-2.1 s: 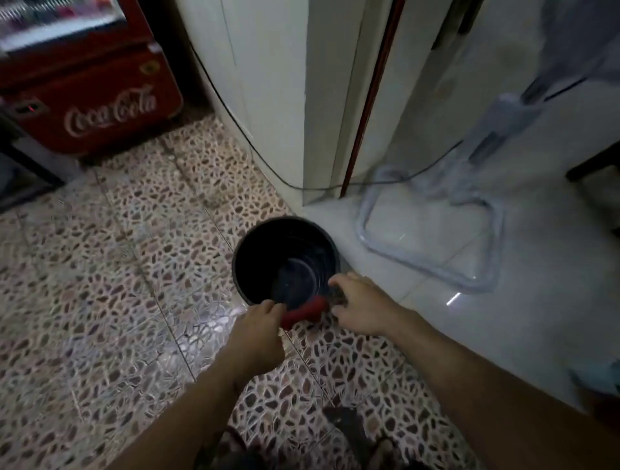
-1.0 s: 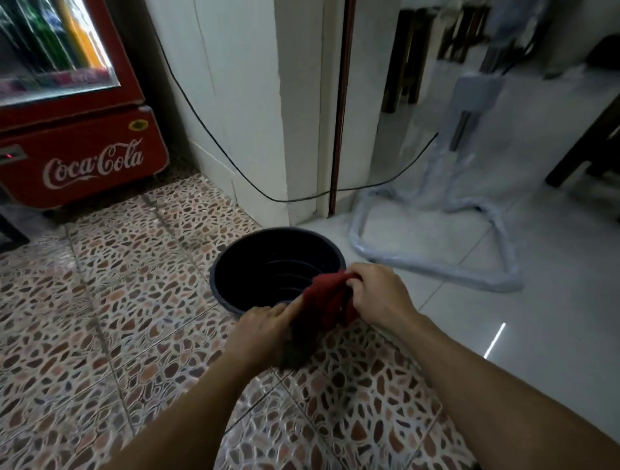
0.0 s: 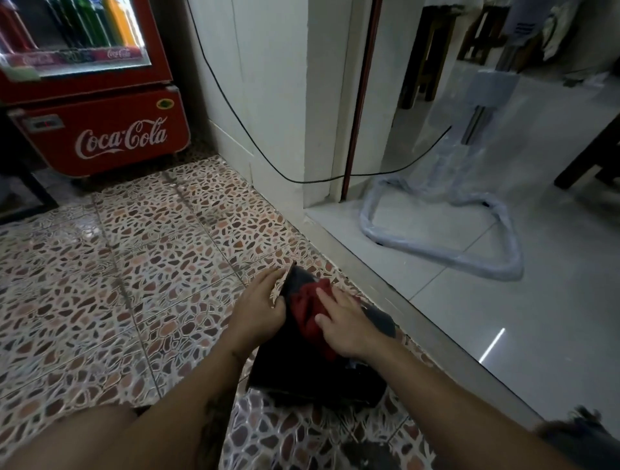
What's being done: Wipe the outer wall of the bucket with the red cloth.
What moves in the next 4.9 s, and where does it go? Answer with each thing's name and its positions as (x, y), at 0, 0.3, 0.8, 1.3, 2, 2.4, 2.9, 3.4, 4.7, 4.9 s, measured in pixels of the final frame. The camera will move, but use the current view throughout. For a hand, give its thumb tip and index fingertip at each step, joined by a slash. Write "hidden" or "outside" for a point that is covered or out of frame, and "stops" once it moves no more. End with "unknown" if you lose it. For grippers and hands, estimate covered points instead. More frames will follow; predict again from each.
red cloth: (313, 312) (304, 306) (320, 281) (331, 306) (359, 334) (323, 313) (323, 306) (371, 315) (334, 315) (306, 310)
left hand: (281, 297)/(288, 270) (279, 280)/(289, 265) (273, 281)/(285, 267) (275, 277)/(284, 264) (275, 292)/(288, 287) (279, 279)/(283, 267) (273, 280)/(272, 266) (278, 316)/(276, 288) (268, 296)/(271, 282) (266, 300)/(270, 284)
right hand: (315, 318)/(318, 290) (300, 331)/(300, 293) (327, 282)/(330, 282) (332, 326)/(333, 304) (356, 341)/(363, 308) (316, 336)/(321, 300) (302, 326)/(306, 293) (357, 321)/(363, 297) (339, 327)/(319, 304) (302, 319)/(286, 296)

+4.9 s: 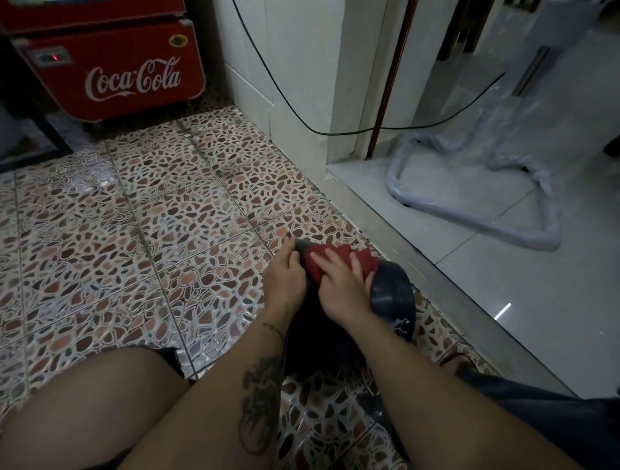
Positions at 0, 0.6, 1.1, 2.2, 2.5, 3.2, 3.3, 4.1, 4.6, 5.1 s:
black plastic bucket: (342, 307) (345, 312) (343, 329) (344, 318) (342, 314) (348, 310) (349, 310) (340, 320) (339, 315) (342, 313)
red cloth: (338, 263) (401, 287) (348, 288) (344, 279) (379, 291) (393, 282) (389, 276) (376, 293) (348, 300) (356, 275)
left hand: (293, 252)/(296, 237) (299, 284)/(300, 255) (298, 268)/(292, 251) (291, 251)/(292, 240) (291, 245)/(290, 235) (306, 269)/(299, 243) (307, 287)/(298, 254) (290, 263)/(287, 242) (286, 256)/(283, 236) (289, 252)/(282, 233)
right hand: (328, 274)/(312, 250) (404, 314)/(402, 276) (340, 305)/(338, 274) (328, 295)/(324, 262) (366, 315)/(371, 280) (381, 287)/(382, 263) (388, 284)/(389, 263) (373, 299)/(379, 274) (338, 328)/(342, 287) (341, 272)/(345, 251)

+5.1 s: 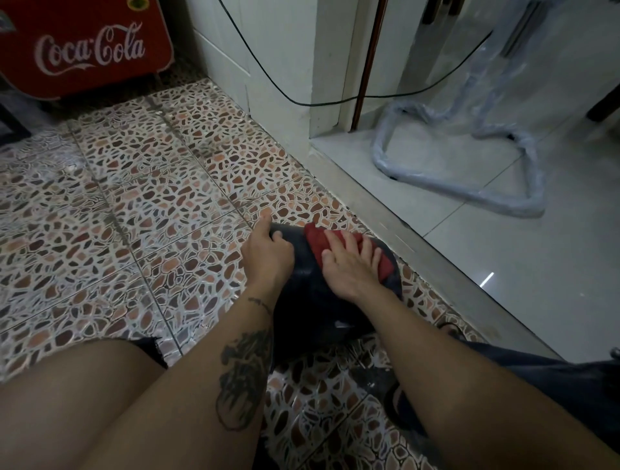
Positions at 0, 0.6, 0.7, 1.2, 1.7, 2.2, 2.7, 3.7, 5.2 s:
black plastic bucket: (330, 291) (334, 285) (333, 284) (329, 275) (322, 305) (317, 297) (328, 295) (331, 299) (319, 312)
red cloth: (344, 252) (342, 244) (335, 242) (370, 268) (347, 268) (316, 261) (327, 258) (355, 261) (326, 278)
left hand: (272, 232)/(265, 212) (276, 227)/(269, 210) (276, 226)/(273, 210) (299, 255)/(279, 220) (259, 242)/(263, 235) (257, 234)/(255, 221) (261, 231)/(261, 221) (275, 251)/(268, 225) (254, 257)/(252, 240)
right hand: (328, 250)/(331, 228) (326, 241)/(327, 221) (317, 240)/(320, 219) (364, 276)/(371, 243) (332, 281)/(331, 248) (302, 269)/(290, 241) (323, 276)/(295, 250) (334, 267)/(331, 238) (307, 301)/(304, 261)

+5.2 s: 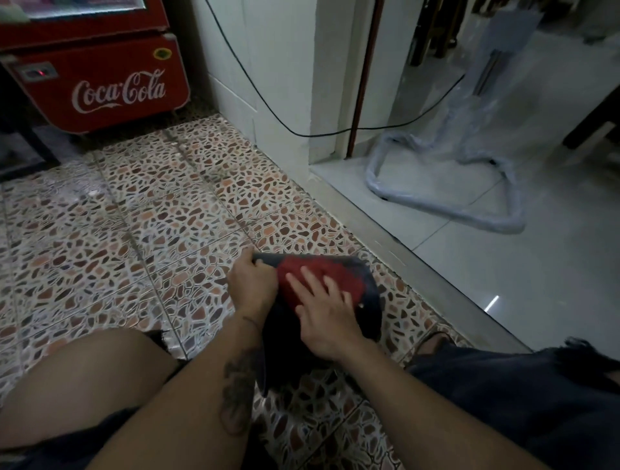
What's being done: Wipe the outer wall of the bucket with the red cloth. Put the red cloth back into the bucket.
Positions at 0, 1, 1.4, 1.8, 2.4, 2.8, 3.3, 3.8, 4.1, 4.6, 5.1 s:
black plastic bucket: (314, 313) (315, 302) (314, 310) (316, 309) (319, 296) (315, 291) (318, 295) (314, 281) (241, 253) (246, 263) (243, 267)
red cloth: (320, 281) (358, 261) (307, 270) (354, 261) (357, 261) (335, 281) (345, 264) (362, 282) (357, 274) (352, 309) (309, 274)
left hand: (257, 263)/(255, 250) (258, 248)/(251, 233) (259, 249)/(254, 236) (260, 249)/(258, 236) (281, 268)/(270, 237) (269, 241)/(270, 224) (269, 241)/(268, 227) (275, 228)/(265, 208) (295, 241)/(304, 213) (308, 285)/(312, 247) (281, 274)/(290, 273)
right hand: (303, 301)/(300, 267) (346, 263)/(350, 247) (284, 285)/(279, 256) (333, 265)/(340, 246) (350, 255)/(352, 243) (326, 304)/(326, 268) (329, 268)/(323, 241) (364, 279)/(359, 256) (364, 268)/(357, 239) (359, 286)/(334, 268) (341, 266)/(321, 235)

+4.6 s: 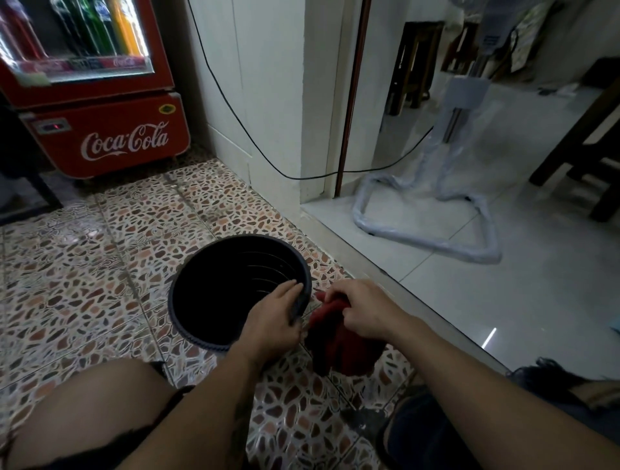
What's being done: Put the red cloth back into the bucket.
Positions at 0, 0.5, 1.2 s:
red cloth: (342, 337) (302, 304) (290, 334)
left hand: (301, 316)/(304, 280) (276, 305)/(284, 304) (274, 340)/(277, 326)
right hand: (348, 315)/(325, 299) (331, 296)/(312, 269) (304, 329)/(291, 308)

